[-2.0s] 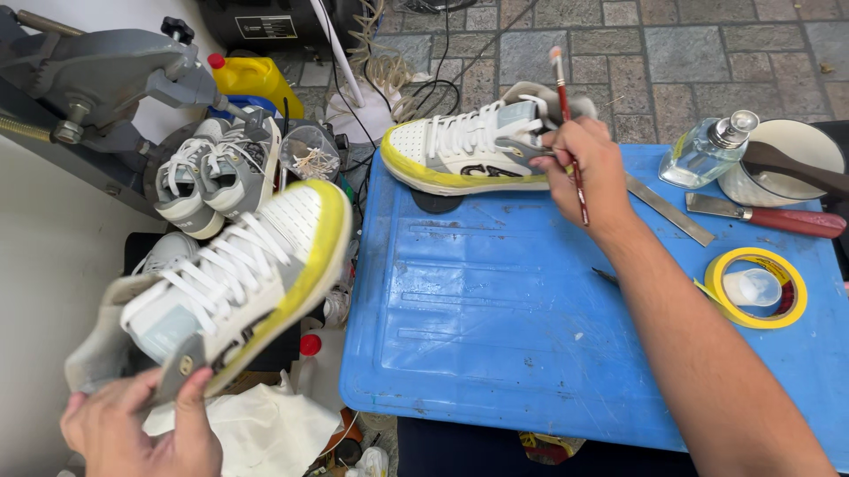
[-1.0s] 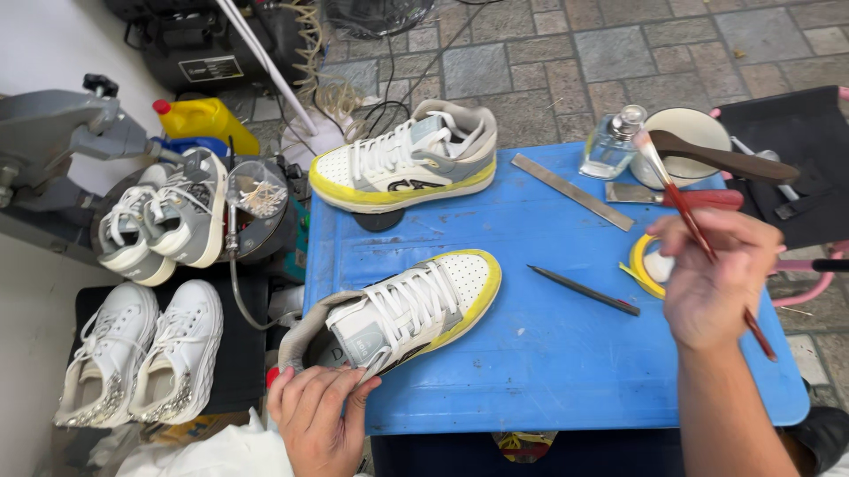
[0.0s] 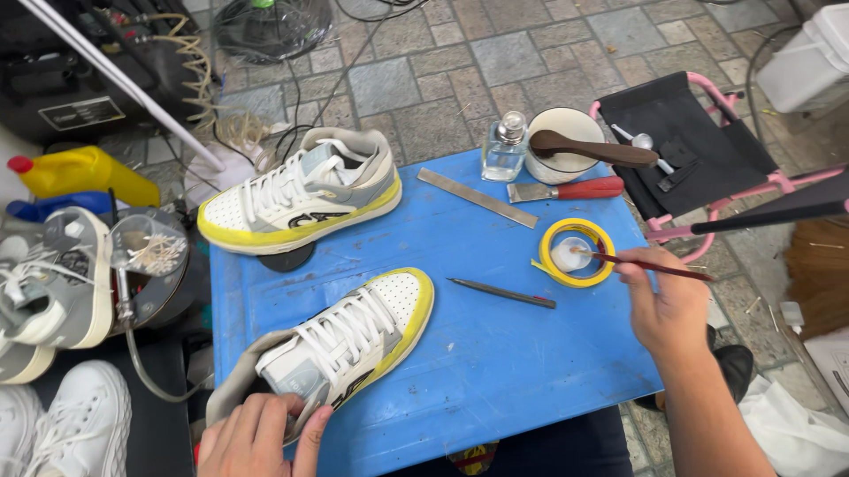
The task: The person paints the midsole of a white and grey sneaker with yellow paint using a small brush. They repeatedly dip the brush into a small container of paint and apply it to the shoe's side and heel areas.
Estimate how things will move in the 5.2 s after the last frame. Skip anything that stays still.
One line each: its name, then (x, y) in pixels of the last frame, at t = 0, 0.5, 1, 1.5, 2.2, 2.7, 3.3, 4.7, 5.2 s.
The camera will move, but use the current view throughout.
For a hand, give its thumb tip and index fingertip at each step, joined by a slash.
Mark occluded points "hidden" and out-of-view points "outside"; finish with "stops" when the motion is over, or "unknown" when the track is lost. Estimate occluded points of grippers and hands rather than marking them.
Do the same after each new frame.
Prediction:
white and grey sneaker with yellow tape: (332, 350) (333, 352) (358, 341) (354, 338) (352, 337) (357, 342) (368, 352) (356, 341) (358, 341)
red-handled paintbrush: (639, 264) (663, 248) (633, 276) (543, 295) (531, 339) (549, 361) (665, 263) (533, 313) (525, 363)
left hand: (327, 407)/(297, 405) (303, 386)/(286, 390) (300, 344)/(279, 362) (298, 331)/(276, 347) (295, 327)/(274, 345) (301, 340)/(286, 366) (335, 364)/(310, 374) (306, 334)/(284, 351) (307, 334)/(284, 351)
right hand: (623, 264)/(627, 256) (651, 242)/(640, 243) (655, 271)/(629, 275) (553, 294)/(537, 286) (542, 336)/(528, 328) (545, 363)/(538, 344) (647, 250)/(643, 251) (523, 307)/(516, 296) (509, 352)/(505, 334)

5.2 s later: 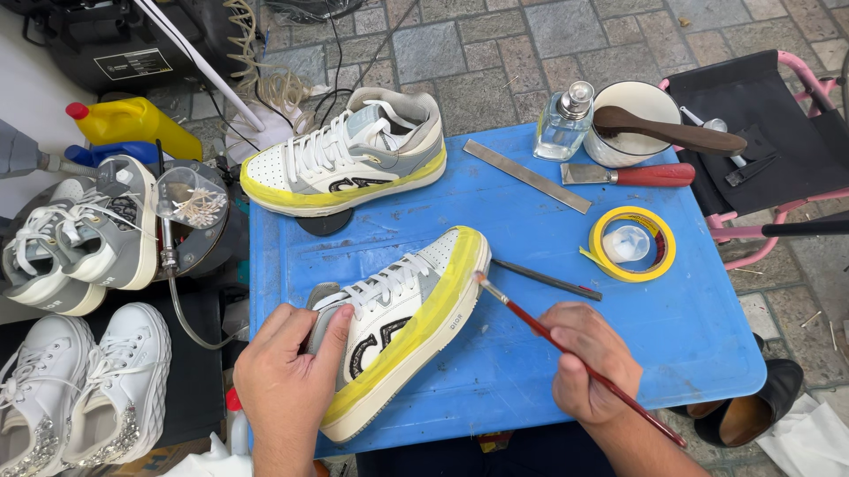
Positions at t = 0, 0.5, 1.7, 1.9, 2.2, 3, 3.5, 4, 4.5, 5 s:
white and grey sneaker with yellow tape: (398, 322) (399, 322) (395, 317) (396, 317) (407, 324) (422, 340) (434, 342) (435, 334) stops
red-handled paintbrush: (580, 360) (594, 324) (557, 396) (563, 378) (580, 362) (764, 288) (709, 252) (685, 267) (598, 332) (599, 308)
left hand: (347, 311)/(323, 326) (348, 309)/(324, 325) (345, 307)/(324, 322) (340, 305)/(321, 330) (349, 317)/(337, 352) (369, 352)/(373, 343) (386, 364)/(370, 337) (397, 359)/(383, 335) (398, 356)/(378, 329) (399, 354)/(378, 327)
right hand: (563, 348)/(558, 328) (581, 319)/(573, 302) (547, 398)/(541, 363) (549, 380)/(547, 347) (562, 363)/(562, 334) (756, 274)/(735, 274) (692, 237)/(684, 243) (713, 262)/(678, 271) (594, 320)/(579, 311) (596, 300)/(580, 292)

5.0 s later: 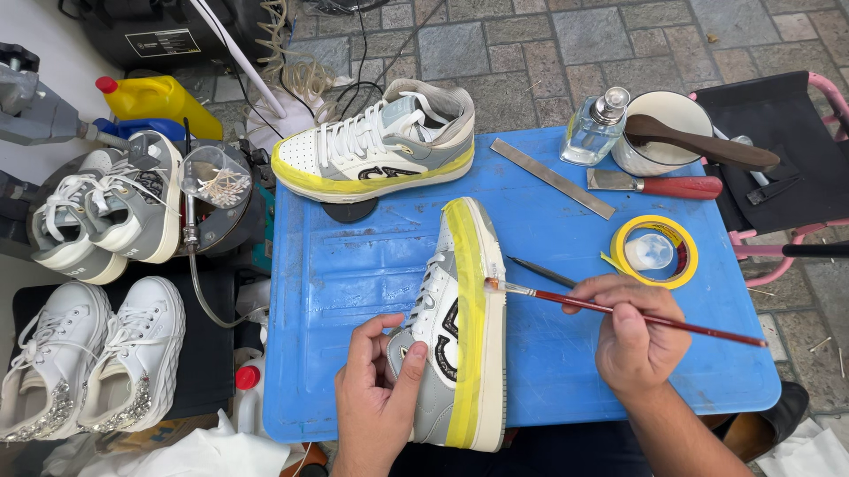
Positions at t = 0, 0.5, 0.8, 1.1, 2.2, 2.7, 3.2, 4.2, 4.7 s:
red-handled paintbrush: (625, 313) (613, 285) (604, 320) (610, 325) (615, 307) (613, 282) (616, 314) (615, 308) (605, 259)
left hand: (420, 345)/(399, 319) (419, 346)/(398, 316) (417, 346)/(396, 319) (415, 345)/(394, 316) (414, 361)/(401, 341) stops
right hand: (622, 305)/(607, 296) (629, 277)/(612, 279) (623, 311)/(603, 307) (626, 317)/(607, 311) (627, 301)/(609, 300) (617, 280)/(602, 275) (622, 308)/(603, 302) (633, 299)/(619, 298) (619, 255)/(607, 254)

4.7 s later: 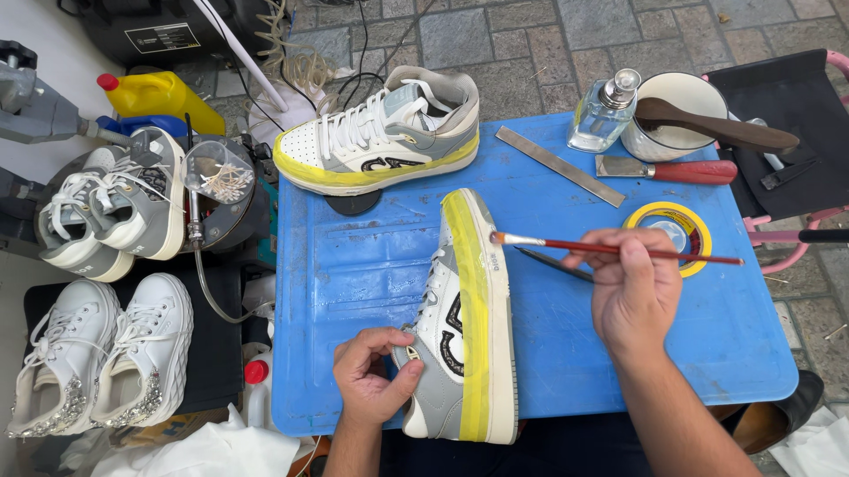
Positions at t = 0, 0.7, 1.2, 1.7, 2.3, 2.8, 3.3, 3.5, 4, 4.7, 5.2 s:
red-handled paintbrush: (617, 249) (608, 239) (639, 282) (796, 266) (783, 250) (647, 288) (619, 306) (620, 313) (616, 293) stops
left hand: (421, 361)/(405, 337) (420, 358)/(405, 334) (420, 363)/(410, 338) (428, 372)/(407, 342) (430, 373)/(403, 345) (438, 358)/(411, 328) (450, 367)/(423, 328) stops
right hand: (632, 244)/(618, 243) (614, 233)/(601, 232) (655, 280)/(636, 279) (773, 254)/(763, 259) (792, 232)/(763, 242) (699, 278)/(666, 282) (630, 316)/(613, 302) (639, 314)/(618, 305) (646, 287)/(626, 284) stops

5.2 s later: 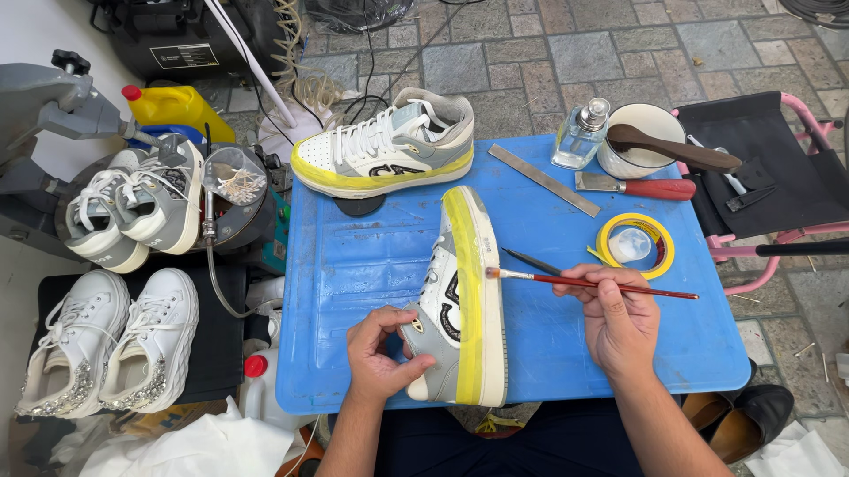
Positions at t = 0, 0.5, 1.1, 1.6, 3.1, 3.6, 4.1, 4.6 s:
red-handled paintbrush: (592, 285) (586, 312) (602, 275) (599, 326) (720, 276) (600, 318) (584, 324) (577, 345)
left hand: (436, 355)/(414, 316) (435, 355)/(413, 315) (436, 356)/(414, 315) (436, 353)/(414, 315) (422, 341)/(412, 313) stops
right hand: (609, 284)/(591, 281) (602, 308)/(587, 305) (620, 271)/(603, 269) (612, 323)/(598, 317) (749, 267)/(720, 283) (615, 318)/(600, 312) (606, 325)/(590, 317) (601, 343)/(587, 339)

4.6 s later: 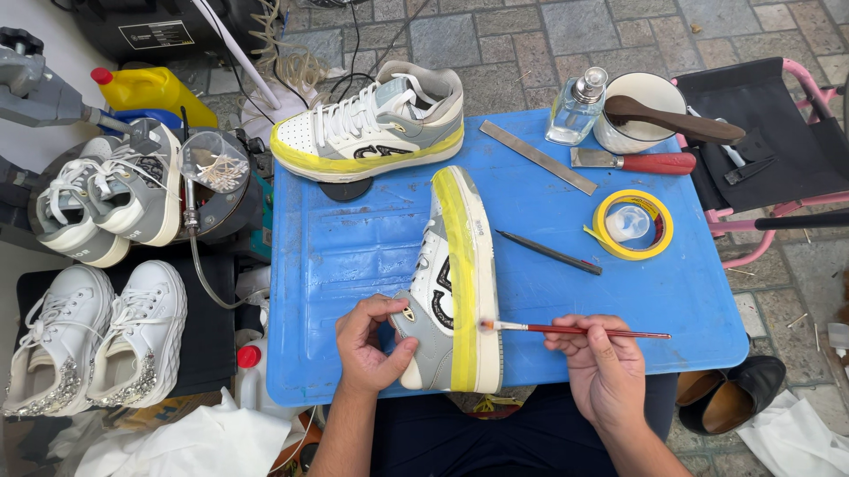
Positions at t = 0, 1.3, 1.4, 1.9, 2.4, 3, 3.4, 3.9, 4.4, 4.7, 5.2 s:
red-handled paintbrush: (574, 330) (586, 334) (586, 336) (590, 346) (594, 337) (707, 294) (746, 250) (591, 279) (584, 303) (586, 320) (600, 300)
left hand: (414, 334)/(403, 305) (414, 335)/(403, 305) (414, 334)/(403, 304) (414, 334)/(403, 304) (415, 334)/(404, 305) (413, 330)/(402, 304) (405, 352)/(394, 345) stops
right hand: (600, 328)/(585, 324) (609, 330)/(595, 325) (608, 334)/(591, 327) (601, 343)/(589, 336) (617, 333)/(600, 328) (729, 296)/(703, 298) (734, 241)/(731, 245) (584, 283)/(583, 268) (573, 302)/(571, 291) (578, 318)/(576, 309) (606, 299)/(593, 294)

